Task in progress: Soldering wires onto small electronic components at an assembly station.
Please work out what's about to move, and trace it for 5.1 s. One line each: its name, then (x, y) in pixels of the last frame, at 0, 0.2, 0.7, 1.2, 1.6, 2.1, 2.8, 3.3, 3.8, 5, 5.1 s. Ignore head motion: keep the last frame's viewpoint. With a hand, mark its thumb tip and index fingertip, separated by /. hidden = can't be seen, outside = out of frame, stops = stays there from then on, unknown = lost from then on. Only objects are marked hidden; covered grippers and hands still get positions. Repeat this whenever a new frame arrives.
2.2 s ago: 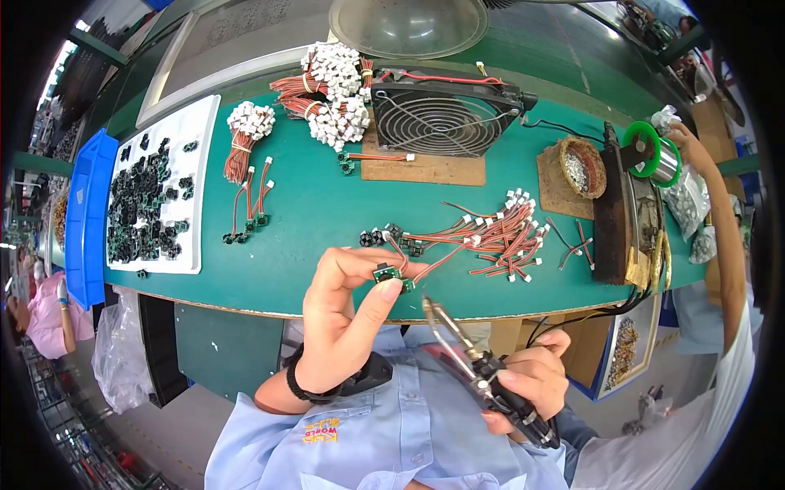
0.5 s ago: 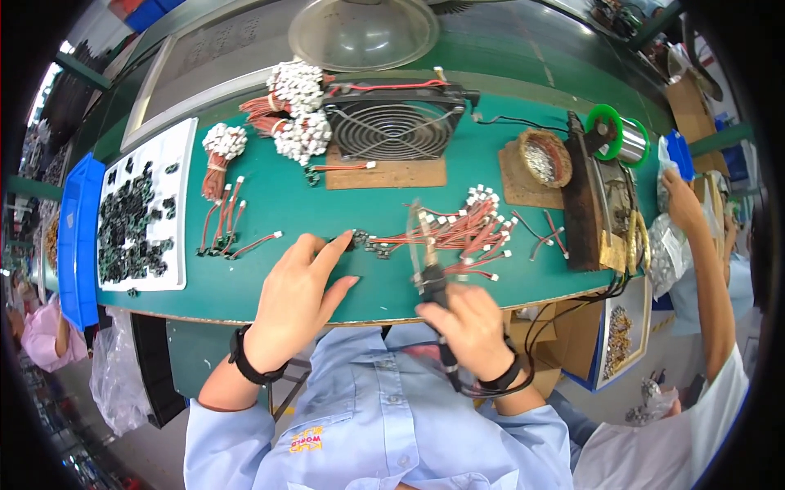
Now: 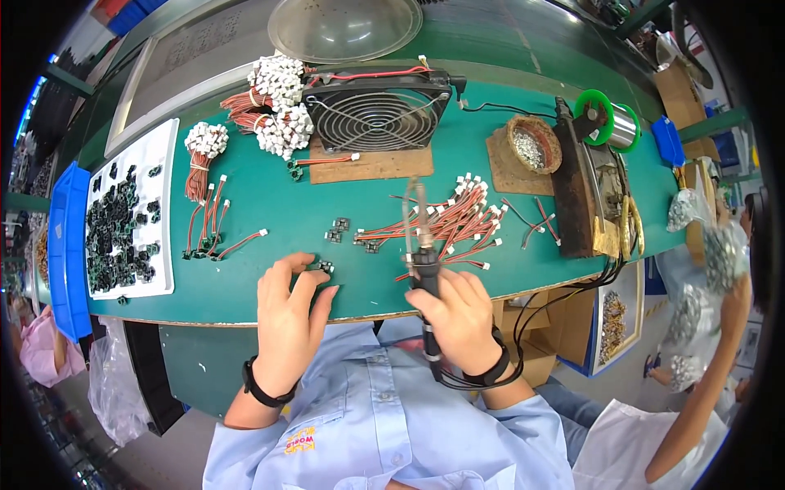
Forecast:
soldering iron with solder feed tube: (424, 269) (413, 268) (469, 259) (427, 298) (422, 304) (476, 271) (456, 274) (424, 276) (413, 280) (411, 271) (409, 279)
small green and black circuit boards: (321, 266) (319, 271) (319, 271) (319, 271) (319, 271) (329, 295) (345, 332) (357, 346) stops
red leads with white connectors: hidden hidden (416, 280) (393, 319) (394, 324) (420, 314) (409, 329) (393, 346) (388, 348) (396, 337) (400, 331)
left hand: (328, 290)/(321, 277) (359, 303)/(353, 288) (389, 289)/(389, 278) (374, 331)/(376, 326) (375, 340)/(379, 331) (328, 298)/(326, 268) (345, 342)/(343, 320) (338, 327)/(372, 328) (335, 326)/(365, 323) (351, 336)/(366, 329) (353, 338)/(363, 328)
right hand: (421, 301)/(415, 288) (414, 302)/(404, 292) (454, 285)/(454, 274) (403, 345)/(407, 329) (407, 346)/(405, 335) (426, 318)/(470, 293) (413, 333)/(458, 291) (382, 347)/(416, 308) (373, 351)/(407, 312) (384, 348)/(407, 294) (375, 342)/(409, 291)

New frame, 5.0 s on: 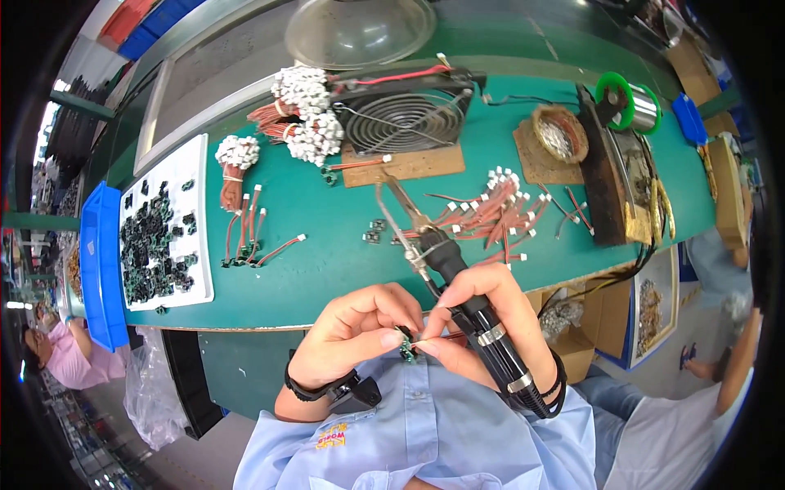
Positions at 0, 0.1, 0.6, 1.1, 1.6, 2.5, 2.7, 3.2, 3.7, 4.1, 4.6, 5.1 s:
soldering iron with solder feed tube: (455, 276) (453, 283) (507, 259) (517, 262) (539, 269) (581, 286) (573, 259) (556, 235) (563, 239) (558, 242) stops
small green and black circuit boards: (406, 344) (407, 344) hidden hidden hidden (380, 336) (381, 315) (396, 294) (390, 284) (387, 281) stops
red leads with white connectors: (442, 338) (445, 333) (462, 308) (473, 313) (475, 319) (411, 316) (414, 292) (425, 267) (417, 252) (410, 250) stops
left hand: (399, 338)/(413, 332) (400, 340)/(410, 331) (437, 330)/(431, 326) (438, 327)/(443, 318) (434, 322)/(433, 319) (381, 323)/(375, 322) (383, 311)/(376, 305) (394, 293)/(388, 288) (385, 281)/(380, 280) (383, 275)/(377, 277) stops
right hand: (431, 350)/(452, 297) (422, 344)/(454, 294) (466, 322)/(499, 275) (480, 321)/(512, 278) (498, 316)/(525, 285) (589, 324)/(592, 260) (572, 301)/(577, 254) (530, 263)/(553, 239) (532, 261)/(557, 238) stops

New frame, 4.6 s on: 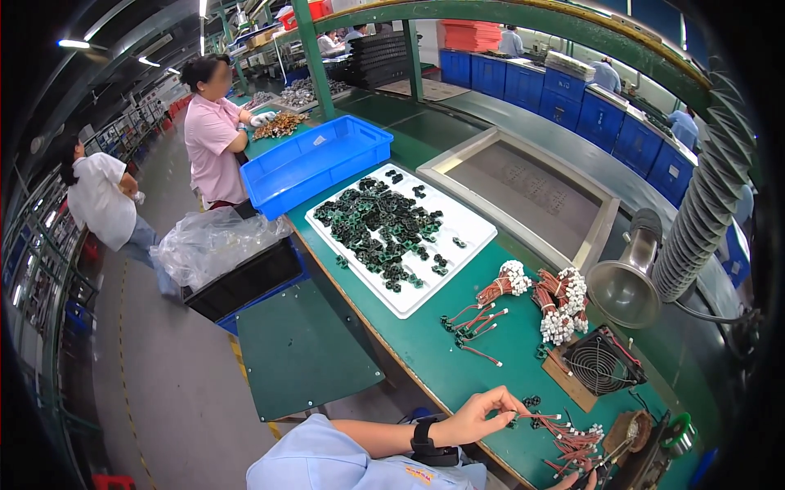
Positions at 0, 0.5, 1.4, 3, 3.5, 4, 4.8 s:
right hand: (582, 469)/(599, 469) (581, 470)/(599, 470) (587, 465)/(603, 466) (584, 466)/(598, 465) (583, 468)/(598, 465) (582, 469)/(598, 469) (610, 459)/(618, 459)

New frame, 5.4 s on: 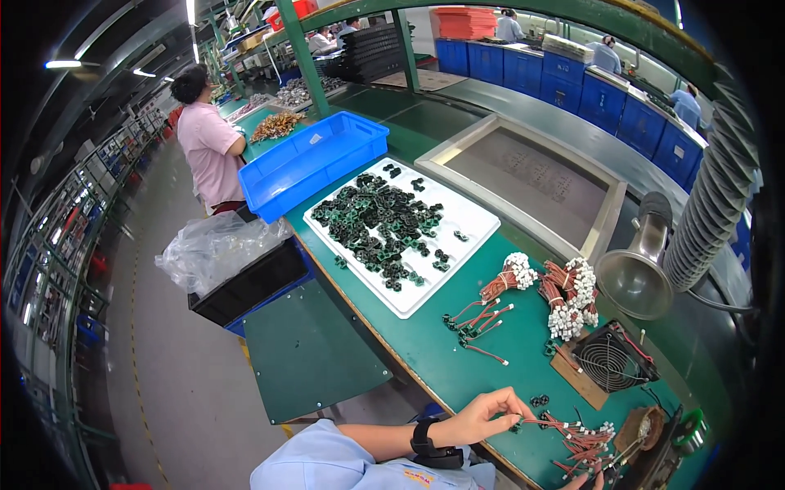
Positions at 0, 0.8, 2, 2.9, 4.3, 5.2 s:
soldering iron with solder feed tube: (606, 470) (611, 465) hidden outside outside outside
left hand: (516, 417)/(512, 417) (522, 423)/(521, 420) (528, 420)/(526, 417) (519, 415)/(516, 410) (526, 429)/(520, 424) (528, 428)/(524, 423)

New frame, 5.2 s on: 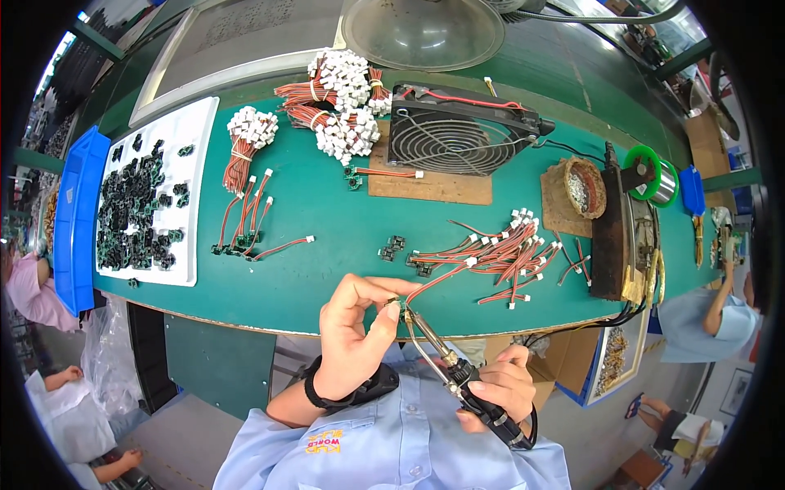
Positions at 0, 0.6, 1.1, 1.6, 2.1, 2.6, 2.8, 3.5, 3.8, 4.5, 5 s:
soldering iron with solder feed tube: (465, 380) (461, 382) (463, 384) (581, 284) (469, 384) (464, 384) (464, 383) (463, 387) (464, 388) (576, 283) (494, 381)
small green and black circuit boards: (397, 307) (396, 308) (393, 308) (390, 325) (392, 311) (393, 311) (393, 311) (395, 313) (395, 314) (391, 330) (393, 313)
red leads with white connectors: (439, 279) (434, 277) (428, 273) (444, 303) (431, 274) (432, 276) (433, 277) (433, 275) (431, 274) (443, 304) (433, 276)
left hand: (399, 305)/(390, 301) (395, 306)/(384, 300) (390, 307)/(378, 302) (379, 306)/(378, 308) (389, 308)/(376, 303) unknown
right hand: (451, 407)/(469, 385) (447, 410)/(464, 390) (455, 414)/(474, 387) (568, 284)/(596, 265) (451, 415)/(472, 391) (446, 412)/(466, 391) (446, 410)/(466, 389) (447, 415)/(466, 394) (449, 415)/(467, 393) (565, 284)/(593, 265) (485, 419)/(506, 383)

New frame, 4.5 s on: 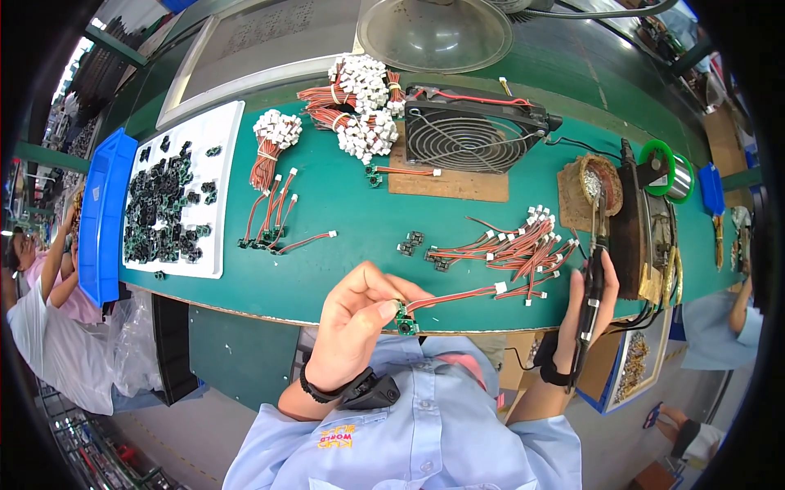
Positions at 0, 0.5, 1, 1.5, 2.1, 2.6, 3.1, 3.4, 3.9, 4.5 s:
soldering iron with solder feed tube: (594, 282) (506, 376) (474, 382) (471, 382) (595, 292) (542, 272) (567, 286) (583, 295) (590, 321) (524, 300)
small green and black circuit boards: (405, 318) (407, 303) (404, 304) (403, 303) (389, 309) (384, 304) (410, 299) (402, 296) (405, 288) (463, 335)
red leads with white connectors: (456, 295) (447, 267) (444, 270) (442, 268) (432, 279) (424, 270) (443, 269) (439, 267) (442, 260) (483, 336)
left hand: (394, 302)/(391, 302) (401, 298)/(393, 293) (400, 299)/(390, 294) (398, 298)/(388, 293) (378, 301)/(373, 297) (382, 298)/(376, 293) (410, 295)/(403, 294) (407, 293)/(399, 291) (411, 294)/(412, 280) (446, 338)/(456, 326)
right hand: (582, 282)/(610, 263) (496, 415)/(518, 378) (458, 418)/(477, 388) (457, 415)/(476, 386) (581, 285)/(599, 269) (545, 272)/(542, 264) (561, 272)/(571, 261) (595, 287)/(575, 275) (558, 306)/(582, 302) (478, 335)/(513, 327)

